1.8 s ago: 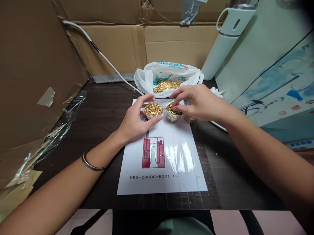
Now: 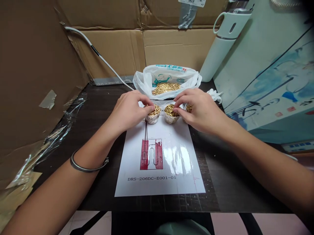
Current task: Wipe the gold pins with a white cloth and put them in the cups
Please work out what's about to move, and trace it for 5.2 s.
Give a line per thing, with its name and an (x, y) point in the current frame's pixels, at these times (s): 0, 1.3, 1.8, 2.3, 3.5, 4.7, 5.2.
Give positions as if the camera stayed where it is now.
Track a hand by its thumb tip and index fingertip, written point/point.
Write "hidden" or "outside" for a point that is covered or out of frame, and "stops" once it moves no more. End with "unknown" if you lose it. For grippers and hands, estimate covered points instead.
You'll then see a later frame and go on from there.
crumpled white cloth: (215, 96) (207, 98) (174, 130) (168, 135) (178, 126) (174, 128) (176, 131)
left hand: (154, 107)/(154, 107) (168, 130)/(171, 127) (165, 127)/(168, 125) (165, 125)/(166, 123) (169, 132)/(168, 129) (167, 132)/(168, 131) (167, 133)/(169, 134)
right hand: (177, 109)/(175, 110) (207, 101)/(209, 100) (182, 137)/(180, 132) (173, 143)/(172, 134) (176, 127)/(170, 129) (171, 129)/(175, 136) (169, 132)/(175, 138)

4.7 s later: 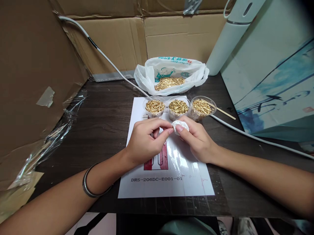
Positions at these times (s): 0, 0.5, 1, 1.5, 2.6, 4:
left hand: (172, 130)/(173, 130) (172, 132)/(174, 132) (174, 126)/(172, 126) (173, 127)/(177, 124) (174, 128)/(172, 124) (174, 127)/(176, 125)

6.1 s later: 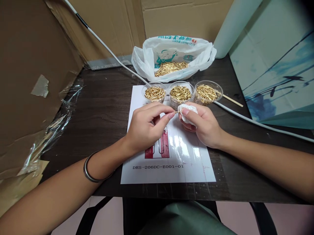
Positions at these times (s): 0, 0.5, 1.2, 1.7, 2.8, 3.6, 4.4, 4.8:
crumpled white cloth: (187, 112) (186, 113) (185, 113) (184, 113) (184, 115) (184, 115) (233, 76) (218, 84)
right hand: (183, 108)/(184, 121) (182, 110)/(183, 122) (181, 111)/(180, 122) (180, 113)/(179, 123) (177, 114)/(179, 124) (178, 113)/(182, 125) (208, 80)/(196, 74) (201, 93)/(200, 90)

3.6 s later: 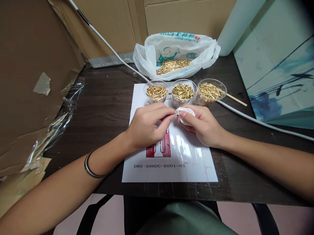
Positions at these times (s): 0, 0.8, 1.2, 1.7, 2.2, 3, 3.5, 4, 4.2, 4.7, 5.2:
crumpled white cloth: (186, 114) (239, 73) (222, 82) (233, 71) (201, 118) (200, 112) (196, 115) (225, 100) (228, 84) (234, 77) (235, 77)
thin gold pin: (176, 114) (180, 116) (180, 116) (179, 117) (175, 109) (176, 108) (176, 107) (177, 110) stops
small gold pin: hidden hidden hidden hidden (179, 114) (179, 108) (177, 109) (194, 108) stops
left hand: (173, 117)/(177, 117) (177, 118)/(178, 118) (177, 118)/(178, 118) (177, 119)/(178, 118) (173, 114)/(173, 113) (174, 112)/(174, 109) (173, 112)/(174, 110) (174, 113)/(175, 113) stops
right hand: (180, 112)/(184, 124) (213, 77)/(200, 71) (205, 91)/(204, 88) (211, 79)/(211, 76) (181, 116)/(182, 113) (183, 110)/(182, 108) (182, 115)/(176, 112) (209, 104)/(208, 95) (211, 94)/(210, 87) (211, 86)/(214, 84) (213, 85)/(215, 83)

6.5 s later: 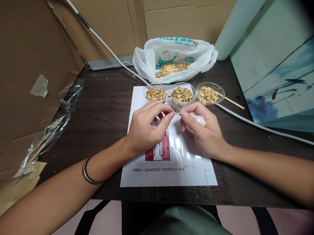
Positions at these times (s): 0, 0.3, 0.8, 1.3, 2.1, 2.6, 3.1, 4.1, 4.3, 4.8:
crumpled white cloth: (197, 121) (198, 119) (197, 119) (197, 119) (194, 120) (188, 121) (184, 118) (184, 122) (183, 125) (184, 126)
right hand: (183, 117)/(182, 120) (185, 112)/(185, 116) (184, 113)/(183, 117) (184, 114)/(183, 118) (180, 117)/(179, 118) (185, 117)/(178, 111) (184, 114)/(176, 109) (183, 117)/(177, 115) (177, 124)/(170, 118) (185, 113)/(177, 125)

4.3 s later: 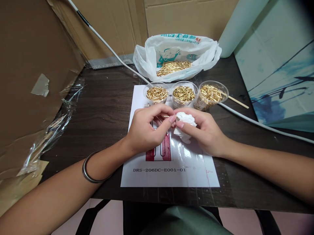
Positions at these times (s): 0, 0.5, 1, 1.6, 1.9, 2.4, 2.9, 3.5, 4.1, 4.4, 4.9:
crumpled white cloth: (185, 125) (185, 125) (187, 125) (183, 128) (185, 129) (188, 131) stops
left hand: (175, 120)/(176, 118) (176, 122)/(176, 120) (177, 124)/(176, 122) (176, 124)/(177, 121) (176, 124)/(178, 121) (179, 119)/(178, 118) (179, 116)/(172, 123) (176, 117)/(180, 114) (178, 120)/(181, 119) (179, 114)/(172, 126) (178, 111)/(179, 124)
right hand: (178, 124)/(171, 117) (187, 112)/(179, 125) (192, 109)/(181, 122) (183, 117)/(182, 128) (185, 116)/(181, 129) (184, 115)/(185, 128) (186, 112)/(189, 126) (186, 112)/(187, 126) (185, 113)/(186, 126) (185, 114)/(188, 128) (187, 114)/(186, 130)

